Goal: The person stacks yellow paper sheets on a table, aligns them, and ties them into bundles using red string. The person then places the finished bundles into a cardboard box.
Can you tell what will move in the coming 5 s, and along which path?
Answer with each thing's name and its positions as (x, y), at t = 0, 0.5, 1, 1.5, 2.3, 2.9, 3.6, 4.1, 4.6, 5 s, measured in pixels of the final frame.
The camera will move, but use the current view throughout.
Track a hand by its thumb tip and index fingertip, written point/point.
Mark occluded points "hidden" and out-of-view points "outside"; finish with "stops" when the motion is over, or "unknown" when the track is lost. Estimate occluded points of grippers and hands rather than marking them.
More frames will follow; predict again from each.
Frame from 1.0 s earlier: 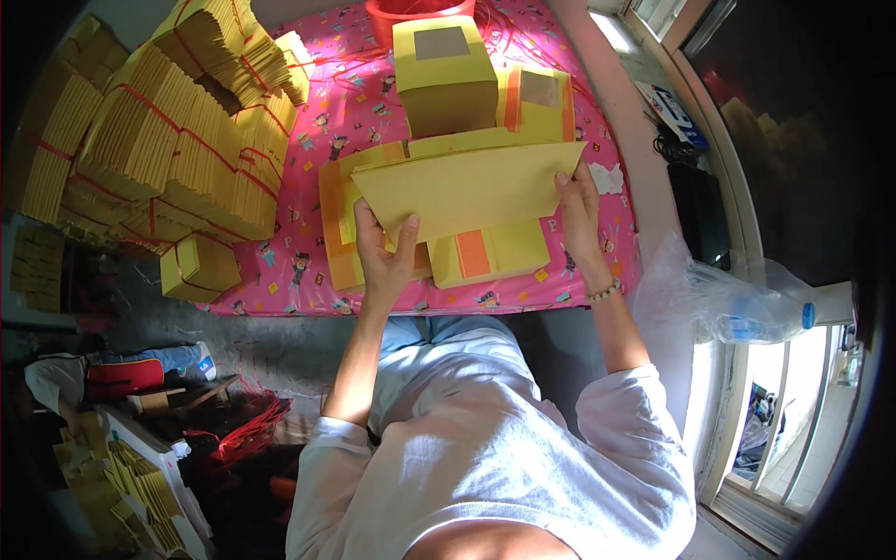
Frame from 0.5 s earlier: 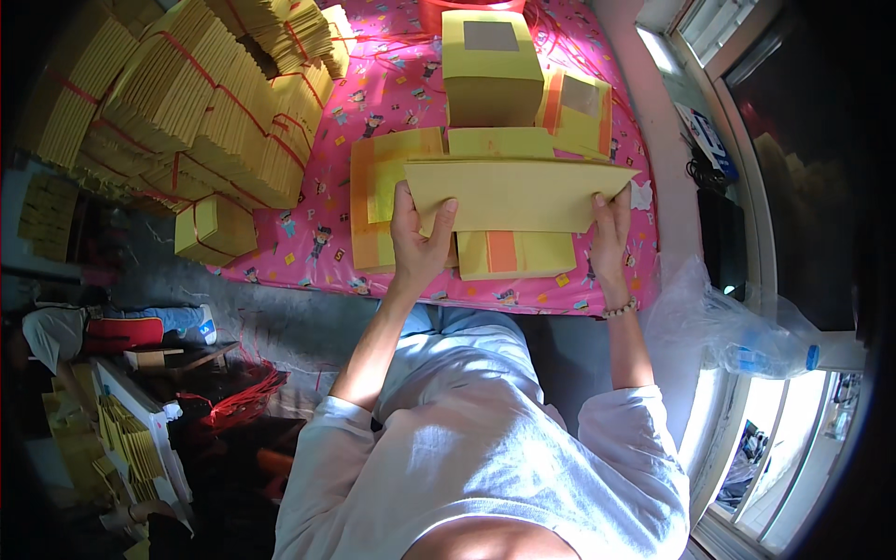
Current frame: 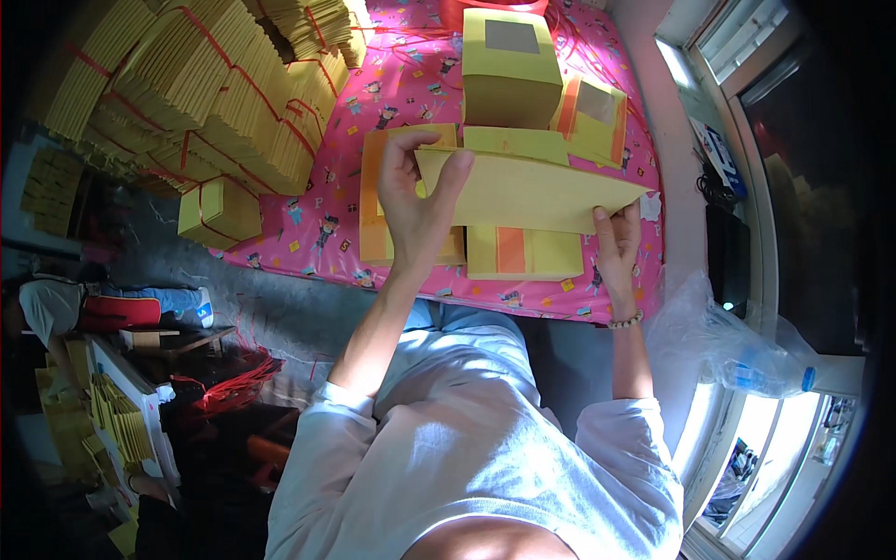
thin stack of yellow paper sheets: (526, 193) (523, 194) (519, 208) (527, 200) (513, 181) (509, 183) (526, 204) (534, 184) (536, 190) (524, 169)
left hand: (460, 154)/(437, 142) (481, 178)/(458, 159) (466, 199)/(461, 185) (469, 206)/(453, 178) (447, 177)/(435, 152) (441, 178)/(428, 142) (505, 206)/(515, 164) (518, 194)/(502, 150) (519, 199)/(508, 164) (519, 157)/(512, 131)
right hand: (599, 209)/(607, 182) (594, 210)/(599, 194) (593, 208)/(600, 195) (602, 220)/(609, 201) (590, 193)/(593, 174) (595, 198)/(585, 174) (535, 205)/(531, 155) (559, 192)/(565, 165) (535, 221)/(549, 180) (540, 167)/(542, 143)

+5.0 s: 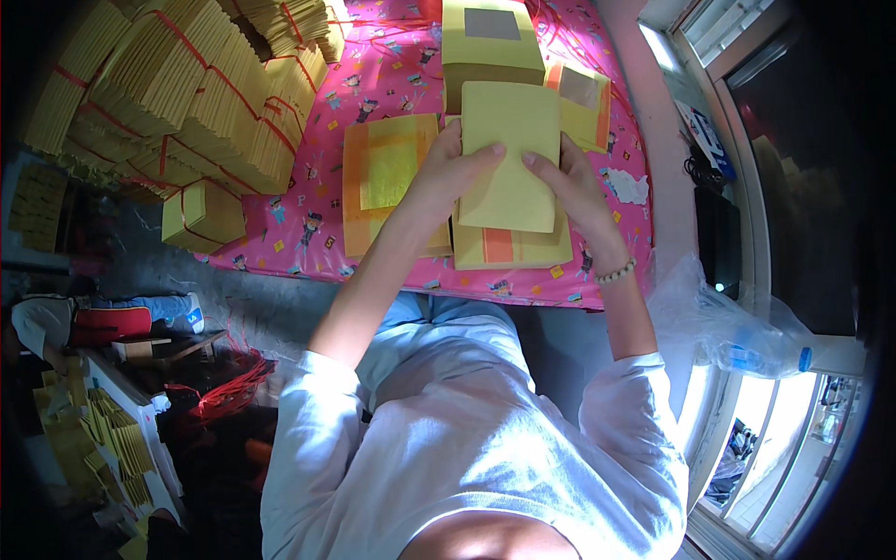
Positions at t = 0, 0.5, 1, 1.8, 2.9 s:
thin stack of yellow paper sheets: (510, 157) (503, 158) (506, 164) (500, 197) (481, 180)
left hand: (504, 146)/(497, 119) (499, 141)/(502, 128) (492, 160)/(482, 135) (488, 190)/(474, 145) (469, 171)/(458, 139)
right hand: (526, 154)/(527, 131) (520, 148)/(512, 133) (526, 164)/(517, 147) (544, 148)/(538, 154) (509, 210)/(502, 211)

